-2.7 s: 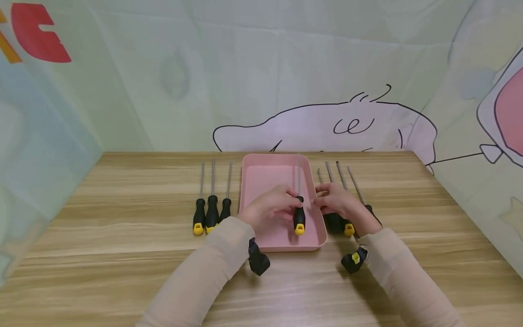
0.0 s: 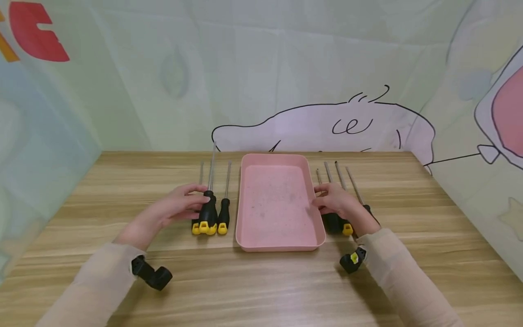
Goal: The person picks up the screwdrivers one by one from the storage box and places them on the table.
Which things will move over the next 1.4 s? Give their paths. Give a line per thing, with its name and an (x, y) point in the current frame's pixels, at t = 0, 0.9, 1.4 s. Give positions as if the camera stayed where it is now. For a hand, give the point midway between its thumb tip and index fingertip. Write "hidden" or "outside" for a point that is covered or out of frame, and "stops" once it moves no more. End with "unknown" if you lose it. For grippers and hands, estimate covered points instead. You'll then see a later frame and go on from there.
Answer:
black and yellow screwdriver: (208, 196) (184, 202) (180, 205)
left hand: (201, 194) (177, 201) (174, 205)

